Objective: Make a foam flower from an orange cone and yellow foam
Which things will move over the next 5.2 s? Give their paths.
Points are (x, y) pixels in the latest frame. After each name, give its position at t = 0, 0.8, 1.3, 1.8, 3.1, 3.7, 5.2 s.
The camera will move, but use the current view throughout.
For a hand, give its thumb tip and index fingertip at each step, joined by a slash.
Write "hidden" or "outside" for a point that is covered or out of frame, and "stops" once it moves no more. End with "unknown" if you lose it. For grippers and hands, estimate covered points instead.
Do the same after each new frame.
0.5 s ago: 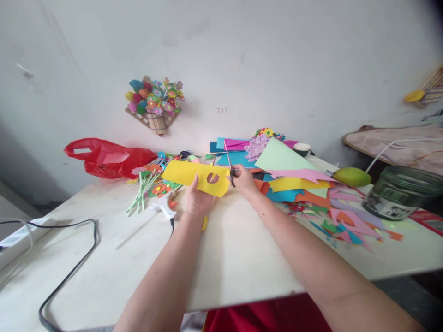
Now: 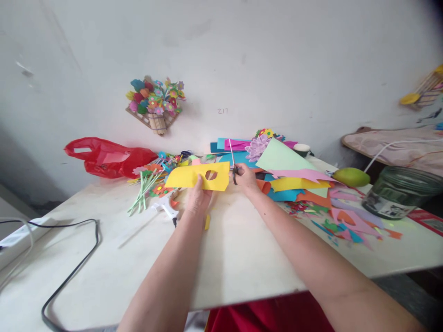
black-handled scissors: (231, 175) (227, 185) (225, 183) (224, 182) (227, 181) stops

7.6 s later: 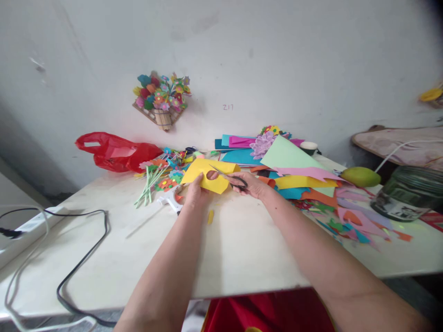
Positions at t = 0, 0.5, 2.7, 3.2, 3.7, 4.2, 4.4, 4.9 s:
right hand: (229, 180)/(225, 181) (229, 179)/(230, 182) (231, 183)/(230, 188) (235, 181)/(230, 189) (234, 182)/(231, 190) (233, 183)/(230, 188) (234, 187)/(230, 186) (235, 185)/(235, 191)

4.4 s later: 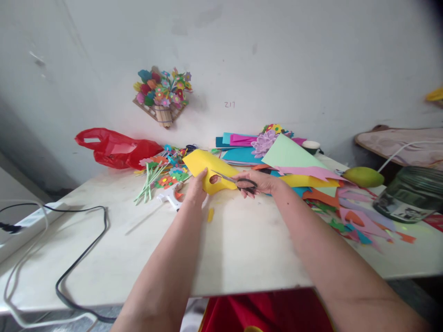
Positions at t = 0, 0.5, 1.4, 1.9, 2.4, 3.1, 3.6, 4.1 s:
yellow foam sheet with a hole: (210, 170) (211, 169) (216, 168) (218, 169) (221, 169) (208, 170) (209, 167) (200, 167)
black-handled scissors: (237, 182) (238, 182) (238, 183) (240, 184) (243, 186) (246, 166) (242, 165) (243, 167)
left hand: (208, 169)/(206, 165) (209, 169)/(210, 166) (208, 172)/(210, 169) (210, 173)/(213, 170) (212, 172)/(213, 168) (205, 168)/(204, 162) (213, 170)/(216, 165) (206, 169)/(205, 162)
right hand: (235, 185)/(230, 185) (236, 183)/(236, 189) (238, 186)/(235, 191) (242, 185)/(239, 191) (247, 190)/(243, 193) (237, 169)/(241, 165) (235, 169)/(239, 163) (238, 170)/(241, 170)

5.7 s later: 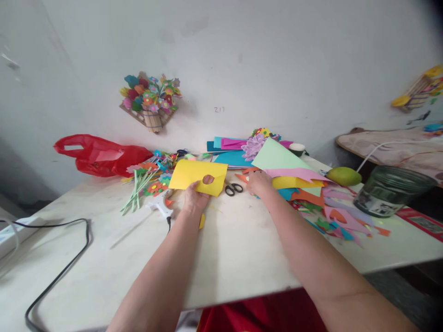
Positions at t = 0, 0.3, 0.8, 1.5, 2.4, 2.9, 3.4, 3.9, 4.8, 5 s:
orange foam cone: (246, 176) (244, 170) (221, 161) (220, 169) (217, 170) (217, 170) (217, 169) (217, 169) (227, 166) (227, 166)
right hand: (250, 185)/(251, 176) (246, 172)/(244, 165) (221, 165)/(222, 159) (215, 165)/(220, 164) (211, 167)/(216, 164) (211, 167)/(216, 165) (211, 168)/(216, 164) (211, 169)/(215, 165) (222, 164)/(225, 164) (222, 164)/(226, 165)

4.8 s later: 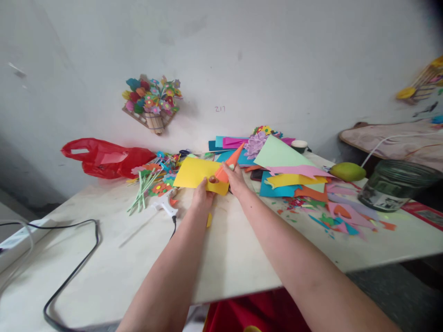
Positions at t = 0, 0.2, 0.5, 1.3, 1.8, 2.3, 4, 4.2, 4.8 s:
yellow foam sheet with a hole: (201, 174) (201, 174) (201, 174) (208, 165) (210, 170) (212, 175) (217, 173) stops
orange foam cone: (229, 165) (230, 165) (231, 167) (241, 161) (246, 165) (245, 168) (207, 176) stops
left hand: (207, 178)/(206, 174) (207, 179)/(204, 175) (206, 181)/(203, 178) (203, 179)/(204, 176) (209, 179)/(203, 175) (202, 183)/(195, 178) (216, 179)/(210, 175) stops
right hand: (224, 163)/(227, 163) (224, 163)/(228, 164) (225, 164)/(230, 164) (240, 156)/(240, 155) (241, 162)/(244, 162) (242, 164)/(244, 165) (234, 179)/(234, 178) (229, 185)/(232, 180) (233, 189)/(235, 183)

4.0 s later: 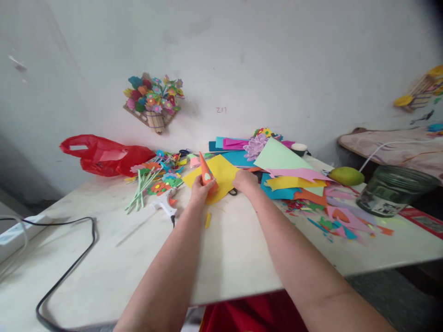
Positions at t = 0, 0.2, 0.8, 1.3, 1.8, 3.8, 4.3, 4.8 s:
black-handled scissors: (234, 191) (235, 192) (235, 191) (235, 190) (235, 189) (246, 188) stops
right hand: (234, 180)/(234, 179) (229, 186)/(232, 181) (233, 190)/(234, 184) (237, 187)/(236, 181) (238, 186)/(236, 182) (210, 185)/(209, 181) stops

